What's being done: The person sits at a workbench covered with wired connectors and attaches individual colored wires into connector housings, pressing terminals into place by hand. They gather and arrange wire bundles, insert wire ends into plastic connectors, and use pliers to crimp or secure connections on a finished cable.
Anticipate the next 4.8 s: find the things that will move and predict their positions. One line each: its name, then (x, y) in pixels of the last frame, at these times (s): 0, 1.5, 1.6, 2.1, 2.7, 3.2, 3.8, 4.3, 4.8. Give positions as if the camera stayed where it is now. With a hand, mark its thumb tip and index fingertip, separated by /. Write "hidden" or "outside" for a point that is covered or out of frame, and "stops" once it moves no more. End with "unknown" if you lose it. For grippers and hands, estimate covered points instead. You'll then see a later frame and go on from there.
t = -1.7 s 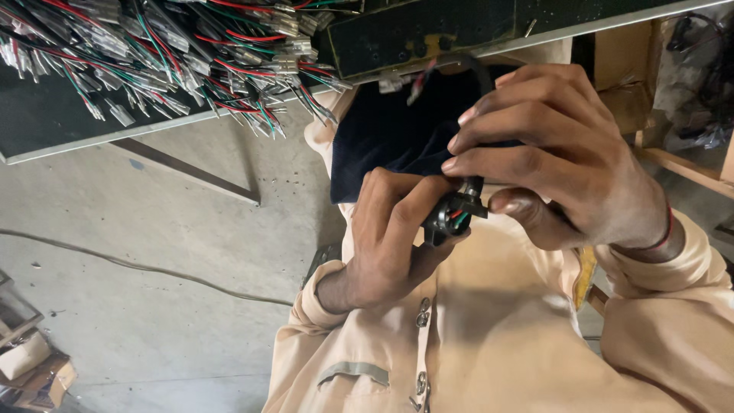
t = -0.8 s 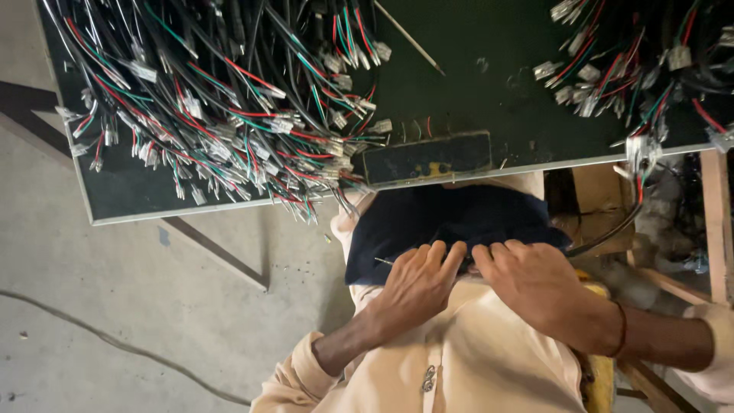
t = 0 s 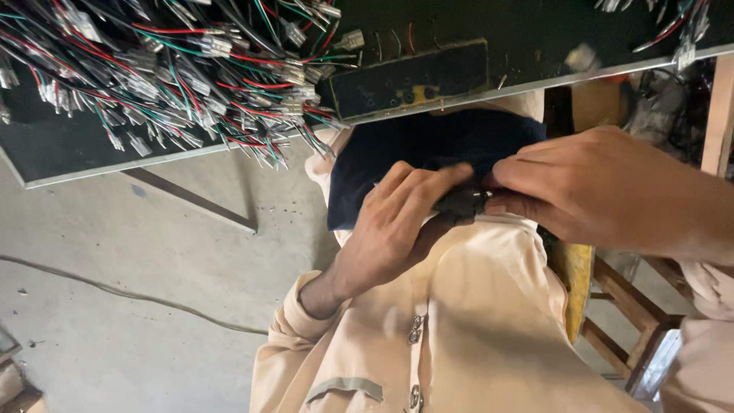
black cable with cylindrical switch and colored wires: (468, 203) (483, 235) (482, 231) (460, 212) (464, 209) (474, 195) (488, 186) (448, 160) (430, 156)
left hand: (459, 220)/(463, 168) (479, 267)/(483, 211) (477, 253)/(487, 213) (468, 247)/(463, 188) (465, 233)/(465, 186) (461, 217)/(462, 171) (477, 189)/(488, 165) (451, 162)/(464, 162) (424, 139)/(439, 151)
right hand: (495, 222)/(498, 183) (553, 232)/(512, 205) (559, 221)/(512, 203) (510, 213)/(496, 188) (522, 200)/(515, 186) (532, 206)/(518, 169) (547, 200)/(518, 180) (488, 135)/(479, 109) (461, 114)/(452, 115)

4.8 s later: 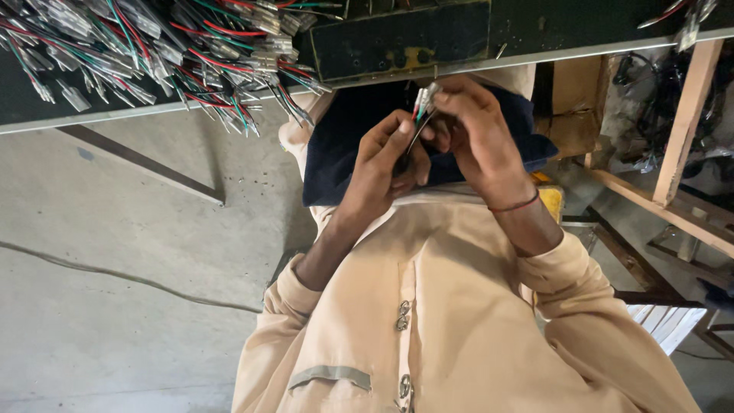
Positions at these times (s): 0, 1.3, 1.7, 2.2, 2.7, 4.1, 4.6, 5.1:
black cable with cylindrical switch and colored wires: (411, 142) (407, 134) (402, 129) (405, 139) (411, 143) (413, 119) (411, 104) (411, 120)
left hand: (405, 123)/(420, 137) (402, 132)/(399, 129) (395, 114)/(391, 91) (392, 111)/(394, 104) (398, 116)/(396, 109) (406, 87)/(399, 103) (407, 77)/(400, 81) (383, 91)/(396, 103)
right hand: (447, 98)/(438, 98) (422, 114)/(414, 111) (435, 86)/(424, 81) (445, 94)/(436, 82) (438, 78)/(432, 80) (432, 68)/(426, 75) (415, 78)/(405, 78) (434, 66)/(407, 73)

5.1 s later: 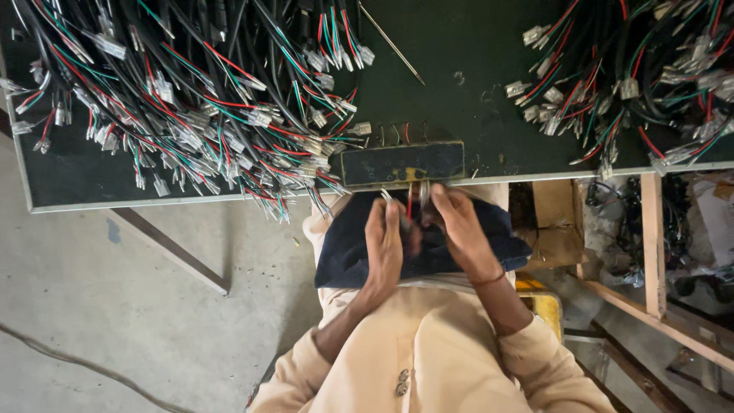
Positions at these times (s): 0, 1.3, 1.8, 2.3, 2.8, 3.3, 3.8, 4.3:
black cable with cylindrical switch and colored wires: hidden hidden hidden hidden (479, 206) (475, 233) (441, 230) (430, 259)
left hand: (393, 205)/(402, 214) (141, 59)/outside (275, 114)/(232, 77) (442, 215)/(441, 174) (428, 205)/(455, 156) (405, 257)/(437, 231) (437, 228)/(449, 228) (427, 246)/(432, 257)

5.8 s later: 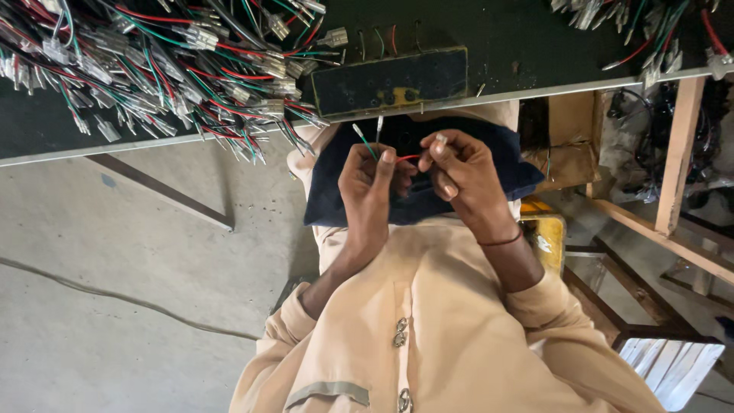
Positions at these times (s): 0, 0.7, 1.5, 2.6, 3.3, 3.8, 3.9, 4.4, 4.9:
black cable with cylindrical switch and colored wires: (397, 174) (397, 187) (405, 188) (410, 178) (403, 181) (399, 184) (400, 185) (409, 182) (410, 181)
left hand: (391, 157)/(392, 155) (387, 147)/(387, 150) (391, 141)/(393, 149) (402, 122)/(403, 134) (393, 132)/(395, 145) (389, 134)/(391, 147) (388, 133)/(390, 146) (399, 120)/(400, 133) (405, 119)/(407, 128)
right hand: (436, 140)/(424, 139) (427, 127)/(415, 133) (429, 121)/(416, 127) (422, 111)/(414, 119) (421, 132)/(417, 137) (423, 131)/(419, 136) (423, 129)/(417, 131) (420, 115)/(415, 116) (420, 134)/(416, 126)

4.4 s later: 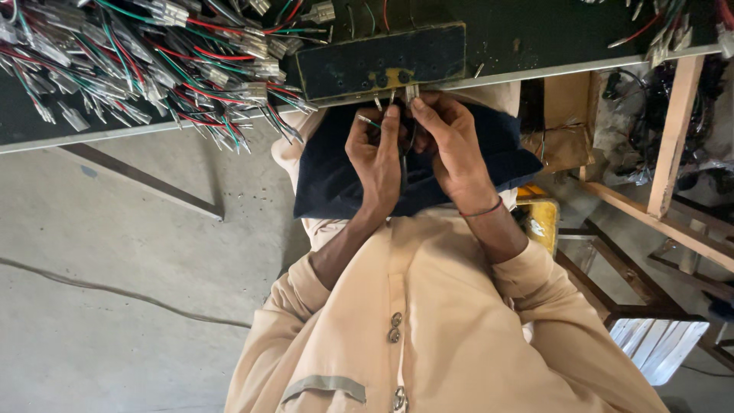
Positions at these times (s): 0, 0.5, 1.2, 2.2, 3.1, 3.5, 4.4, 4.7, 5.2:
black cable with cylindrical switch and colored wires: (404, 168) (405, 167) (394, 173) (400, 172) (397, 173) (395, 173) (397, 173) (392, 172) (385, 170)
left hand: (393, 102)/(394, 115) (399, 101)/(401, 110) (367, 111)/(374, 121) (380, 119)/(384, 124) (379, 108)/(387, 113) (379, 108)/(386, 114) (375, 113)/(374, 145) (373, 108)/(367, 144) (374, 98)/(372, 133)
right hand: (415, 95)/(409, 97) (415, 116)/(411, 107) (394, 109)/(389, 113) (398, 102)/(391, 115) (396, 101)/(393, 118) (396, 101)/(391, 118) (399, 102)/(398, 116) (402, 109)/(401, 122) (397, 103)/(390, 113)

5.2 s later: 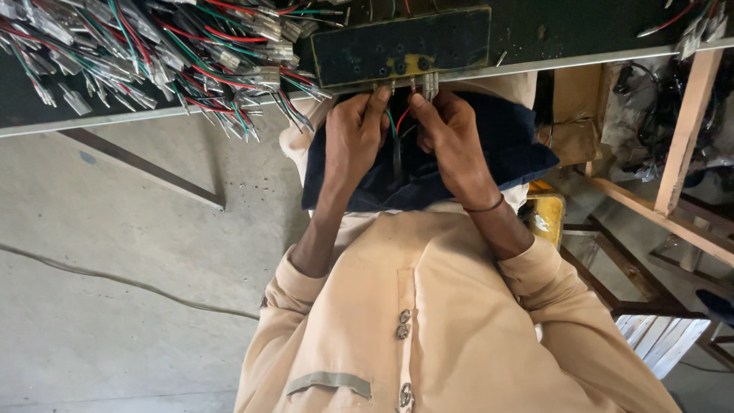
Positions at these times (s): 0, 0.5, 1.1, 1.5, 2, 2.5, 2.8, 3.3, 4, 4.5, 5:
black cable with cylindrical switch and colored wires: (397, 161) (398, 161) (428, 135) (446, 146) (407, 155) (412, 159) (411, 152) (415, 160) (410, 169) (410, 172) (394, 132)
left hand: (388, 85)/(383, 122) (378, 74)/(389, 106) (405, 115)/(413, 125) (400, 96)/(420, 99) (517, 168)/(513, 119) (539, 132)/(517, 121) (536, 122)/(519, 118) (553, 146)/(535, 129) (509, 152)/(511, 124) (517, 150)/(521, 121) (497, 107)/(496, 100)
right hand: (412, 90)/(404, 101) (419, 128)/(388, 108) (466, 133)/(456, 104) (525, 102)/(516, 82) (540, 95)/(524, 69) (543, 116)/(555, 105) (558, 103)/(561, 117) (608, 143)/(629, 124) (552, 130)/(565, 98) (551, 134)/(565, 98) (524, 92)/(529, 55)

